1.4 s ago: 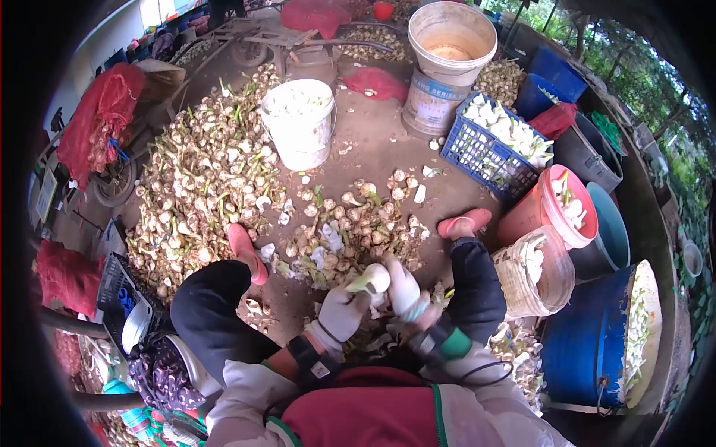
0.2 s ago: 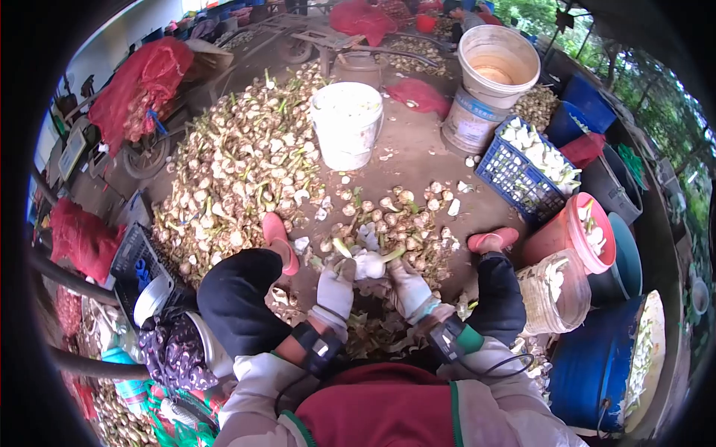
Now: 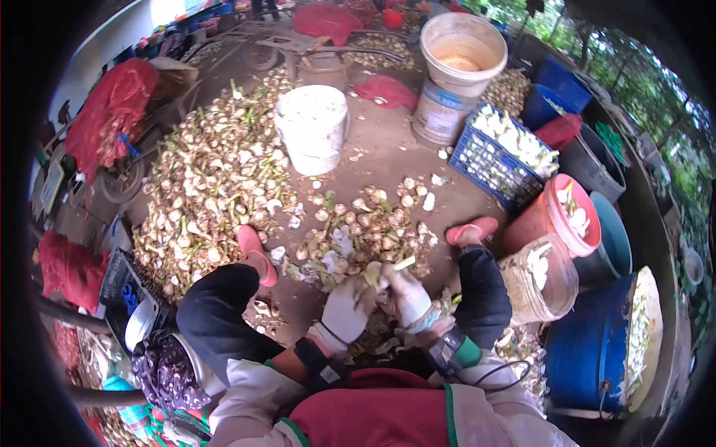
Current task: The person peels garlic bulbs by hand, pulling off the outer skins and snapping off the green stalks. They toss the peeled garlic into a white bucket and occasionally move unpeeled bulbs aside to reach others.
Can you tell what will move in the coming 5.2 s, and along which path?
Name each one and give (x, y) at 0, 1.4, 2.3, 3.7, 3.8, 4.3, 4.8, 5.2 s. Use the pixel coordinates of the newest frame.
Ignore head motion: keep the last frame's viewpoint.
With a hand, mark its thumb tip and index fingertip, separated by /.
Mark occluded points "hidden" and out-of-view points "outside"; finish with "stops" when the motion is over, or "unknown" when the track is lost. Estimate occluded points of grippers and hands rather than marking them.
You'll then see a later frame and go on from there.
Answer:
garlic bulb with green stalk: (378, 279) (433, 269) hidden hidden hidden hidden hidden hidden
garlic bulb with green stalk: hidden hidden (331, 276) (384, 284) (382, 281) (368, 287) (332, 301) (343, 286)
left hand: (363, 286)/(360, 277) (369, 310)/(371, 302) (326, 268)/(338, 266) (371, 283)/(375, 283) (377, 289)/(382, 285) (346, 278)/(355, 273) (283, 256)/(291, 251) (331, 267)/(348, 269)
right hand: (389, 270)/(374, 267) (451, 270)/(450, 273) (340, 287)/(340, 280) (393, 274)/(380, 277) (388, 274)/(381, 268) (377, 294)/(373, 275) (347, 307)/(342, 295) (382, 276)/(383, 276)

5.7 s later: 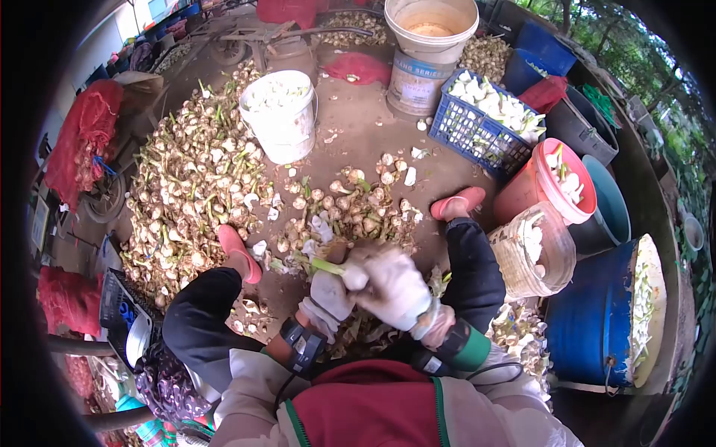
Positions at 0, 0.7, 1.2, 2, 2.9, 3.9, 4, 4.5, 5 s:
garlic bulb with green stalk: (354, 276) (326, 265) (367, 270) (326, 298) (354, 277) (512, 239) hidden hidden hidden
left hand: (330, 249)/(354, 248) (319, 278)/(327, 266) (304, 272)/(310, 270) (255, 269)/(267, 257) (337, 279)/(330, 264) (337, 265)/(337, 261) (331, 268)/(331, 264) (324, 259)/(332, 267) (300, 256)/(313, 257)
right hand: (361, 283)/(365, 251) (335, 266)/(331, 253) (379, 242)/(359, 251) (337, 288)/(328, 292) (354, 281)/(349, 259) (502, 243)/(503, 239) (525, 229)/(541, 218) (371, 248)/(369, 239) (317, 275)/(331, 280)

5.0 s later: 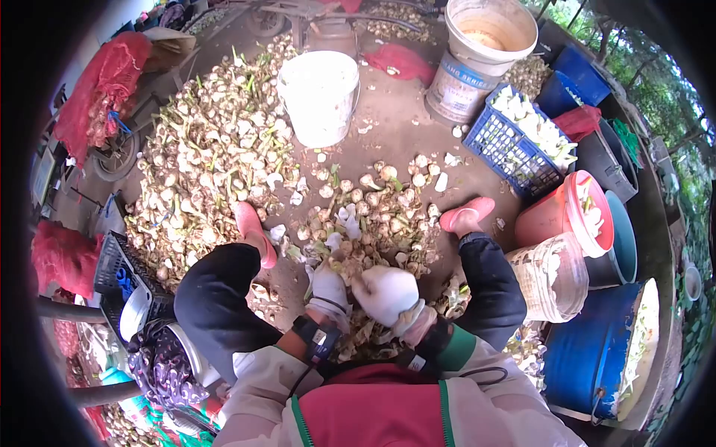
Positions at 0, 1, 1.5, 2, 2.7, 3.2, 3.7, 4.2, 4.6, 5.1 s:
garlic bulb with green stalk: (351, 270) (413, 269) (396, 276) (393, 284) hidden hidden hidden hidden hidden hidden
garlic bulb with green stalk: hidden hidden hidden hidden hidden (364, 262) (364, 281) (403, 301) (406, 285) (405, 284)
left hand: (331, 252)/(345, 255) (403, 290)/(412, 285) (389, 283)/(387, 263) (381, 279)/(383, 270) (338, 268)/(338, 267) (355, 252)/(370, 259) (346, 262)/(358, 257) (388, 293)/(385, 308) (403, 298)/(394, 302) (372, 290)/(371, 292)
right hand: (356, 279)/(369, 285) (412, 271)/(406, 259) (408, 269)/(398, 260) (401, 295)/(399, 277) (385, 260)/(381, 249) (374, 270)/(377, 259) (381, 307)/(392, 281) (406, 306)/(400, 291) (418, 280)/(408, 274) (414, 261)/(392, 267)

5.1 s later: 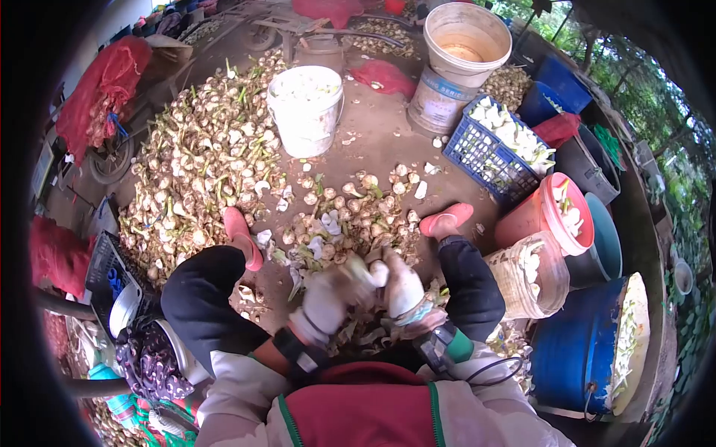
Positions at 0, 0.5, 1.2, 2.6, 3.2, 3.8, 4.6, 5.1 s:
garlic bulb with green stalk: (378, 273) (347, 275) (420, 282) hidden hidden hidden hidden hidden
garlic bulb with green stalk: hidden hidden hidden hidden hidden (357, 301) (318, 275) (378, 276)
left hand: (347, 277)/(347, 279) (336, 259)/(338, 253) (348, 271)/(347, 268) (344, 266)/(360, 270) (293, 240)/(297, 247) (348, 281)/(347, 279) (306, 249)/(318, 253) (370, 267)/(375, 268)
right hand: (387, 252)/(367, 258) (360, 264)/(349, 266) (429, 293)/(425, 280) (353, 290)/(349, 290) (383, 332)/(390, 316) (363, 311)/(366, 306) (373, 303)/(383, 301) (387, 283)/(387, 263)

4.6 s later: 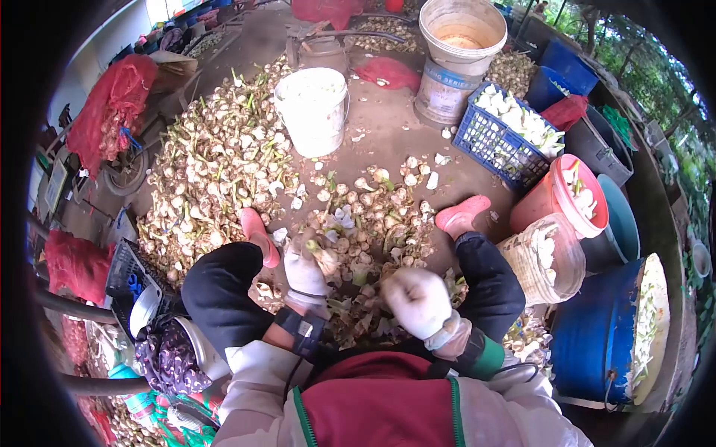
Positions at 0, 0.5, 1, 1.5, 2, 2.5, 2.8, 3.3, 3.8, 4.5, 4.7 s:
garlic bulb with green stalk: (327, 261) (385, 259) (388, 253) (366, 253) (366, 262) (418, 253) hidden hidden hidden hidden hidden
garlic bulb with green stalk: hidden hidden hidden hidden hidden hidden hidden hidden hidden (354, 233) (341, 258)
left hand: (314, 237)/(326, 241) (376, 252)/(382, 253) (377, 268)/(379, 261) (365, 270)/(364, 245) (352, 265)/(359, 252) (334, 242)/(335, 229) (324, 249)/(320, 245) (334, 253)/(333, 252) (365, 334)/(370, 331) (331, 240)/(352, 247) (328, 244)/(341, 239)
right hand: (378, 284)/(388, 282) (393, 266)/(392, 245) (395, 243)/(377, 245) (378, 266)/(376, 263) (391, 261)/(375, 263) (443, 257)/(441, 254) (530, 241)/(535, 232) (407, 318)/(407, 313) (391, 274)/(391, 272) (353, 242)/(357, 226) (351, 244)/(355, 244)

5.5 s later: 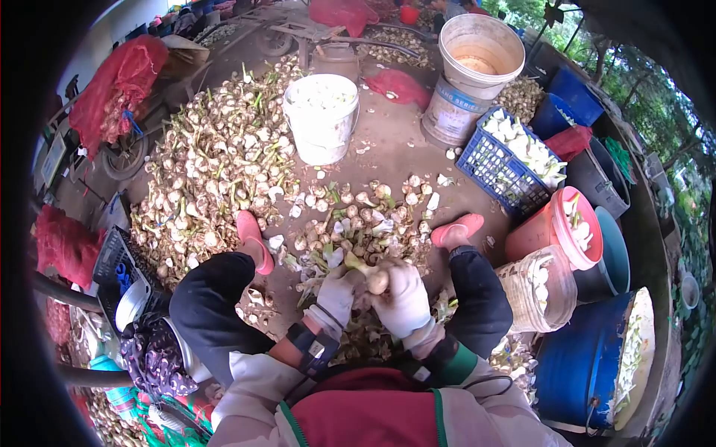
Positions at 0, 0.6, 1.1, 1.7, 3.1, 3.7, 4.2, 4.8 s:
garlic bulb with green stalk: (377, 280) (396, 287) (361, 284) (384, 297) (554, 204) hidden hidden hidden
left hand: (365, 281)/(369, 280) (329, 271)/(336, 261) (344, 289)/(346, 268) (333, 262)/(333, 264) (358, 326)/(356, 323) (349, 312)/(348, 308) (347, 301)/(344, 308) (340, 260)/(352, 259)
right hand: (379, 284)/(378, 269) (405, 265)/(387, 270) (373, 291)/(377, 286) (402, 304)/(402, 296) (543, 209)/(551, 208) (360, 244)/(361, 227) (367, 267)/(367, 258) (365, 258)/(369, 258)

